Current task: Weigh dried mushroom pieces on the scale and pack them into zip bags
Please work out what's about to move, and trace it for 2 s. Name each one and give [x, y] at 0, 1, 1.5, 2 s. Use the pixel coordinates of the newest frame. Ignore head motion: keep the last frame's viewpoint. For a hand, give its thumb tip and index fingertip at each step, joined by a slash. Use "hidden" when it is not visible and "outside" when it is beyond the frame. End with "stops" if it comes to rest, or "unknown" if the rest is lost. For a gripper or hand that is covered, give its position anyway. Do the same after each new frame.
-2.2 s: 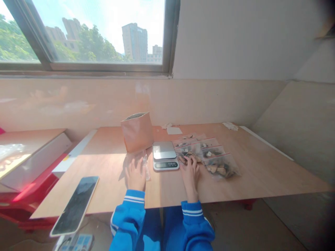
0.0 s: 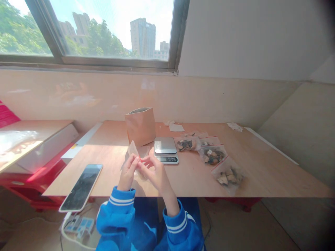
clear zip bag of dried mushrooms: [137, 159] [152, 157] [145, 153] [139, 151]
left hand: [139, 158]/[138, 164] [142, 156]/[149, 157] unknown
right hand: [139, 163]/[139, 163] [166, 150]/[164, 154] [155, 145]/[152, 144] [133, 149]/[134, 150]

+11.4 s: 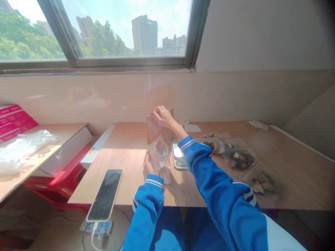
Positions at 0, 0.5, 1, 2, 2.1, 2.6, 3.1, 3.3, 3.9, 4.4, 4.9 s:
clear zip bag of dried mushrooms: [158, 154] [163, 156] [171, 160] [238, 180] [227, 177] [185, 169] [175, 163] [172, 170] stops
clear zip bag of dried mushrooms: [263, 183] [263, 183] [263, 183] [263, 183] [263, 183] [263, 183] [263, 183] [263, 183] [271, 181] [216, 156] [173, 165]
right hand: [155, 113]/[153, 113] [157, 111]/[156, 113] [171, 144]/[164, 136] [174, 167]/[173, 156] [173, 171]/[170, 161] [162, 173]/[165, 167] [187, 166]/[185, 166] [230, 166]/[235, 163] [257, 182]/[257, 178] [220, 161]/[214, 159] [177, 187]/[176, 167]

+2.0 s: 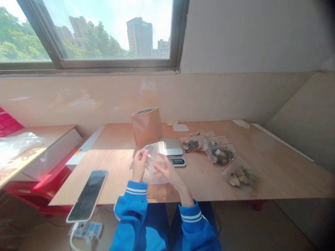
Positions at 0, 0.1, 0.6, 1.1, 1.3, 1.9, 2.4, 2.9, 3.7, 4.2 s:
clear zip bag of dried mushrooms: [155, 163] [151, 162] [147, 163] [146, 159] [143, 165] stops
clear zip bag of dried mushrooms: [240, 176] [240, 176] [240, 176] [240, 176] [240, 176] [245, 174] [190, 152] [151, 162] [165, 158] [155, 155]
left hand: [148, 150]/[147, 153] [146, 148]/[144, 149] [140, 152]/[137, 145] [151, 163]/[151, 155] [148, 164]/[147, 155] [150, 163]/[153, 163] [168, 162]/[170, 159] [152, 158]/[154, 160] [153, 161]/[152, 172] [143, 152]/[154, 150]
right hand: [155, 164]/[156, 155] [154, 168]/[153, 159] [146, 172]/[150, 166] [170, 163]/[168, 164] [209, 162]/[215, 159] [233, 176]/[234, 172] [193, 156]/[189, 155] [153, 182]/[154, 164] [180, 156]/[179, 160] [171, 148]/[169, 153]

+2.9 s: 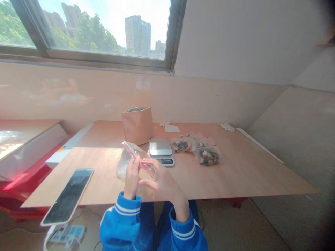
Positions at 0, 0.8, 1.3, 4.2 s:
clear zip bag of dried mushrooms: [139, 160] [154, 157] [143, 153] hidden
left hand: [141, 157]/[143, 159] [141, 160]/[139, 171] [132, 151]/[143, 149] unknown
right hand: [139, 181]/[142, 162] [168, 155]/[167, 159] [160, 147]/[158, 152] [134, 110]/[135, 108]

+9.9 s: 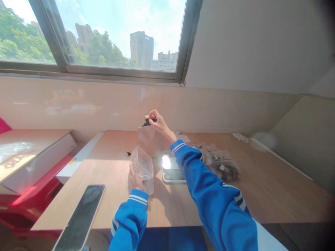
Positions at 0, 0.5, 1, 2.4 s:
clear zip bag of dried mushrooms: [141, 168] [145, 168] [150, 169] [144, 177]
right hand: [151, 120]/[150, 117] [152, 125]/[146, 126] [154, 155]/[155, 159] [199, 179]/[195, 179]

